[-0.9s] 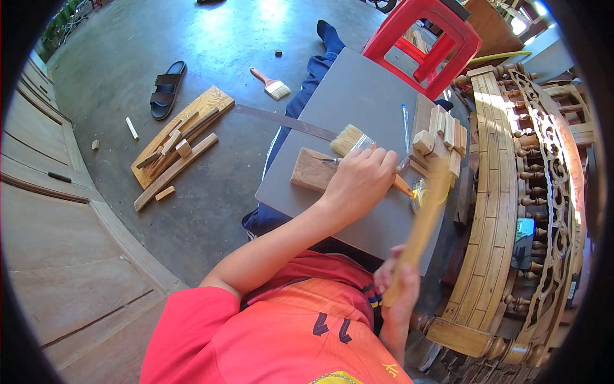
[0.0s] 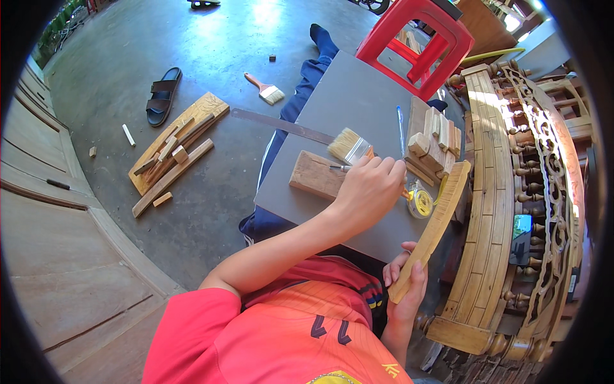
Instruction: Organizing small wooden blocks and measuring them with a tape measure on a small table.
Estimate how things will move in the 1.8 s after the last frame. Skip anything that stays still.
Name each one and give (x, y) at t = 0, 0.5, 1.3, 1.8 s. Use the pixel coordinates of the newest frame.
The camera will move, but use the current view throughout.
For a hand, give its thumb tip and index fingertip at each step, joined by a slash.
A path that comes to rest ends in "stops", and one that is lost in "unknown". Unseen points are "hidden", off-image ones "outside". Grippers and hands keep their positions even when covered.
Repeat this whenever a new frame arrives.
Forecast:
long flat wooden stick: (433, 231) (499, 292) (468, 256) (423, 233)
left hand: (404, 179)/(396, 177) (404, 164)/(391, 165) (397, 173)/(389, 170) (393, 172)/(385, 169)
right hand: (422, 261)/(409, 243) (469, 290)/(473, 254) (437, 262)/(431, 242) (396, 261)/(387, 251)

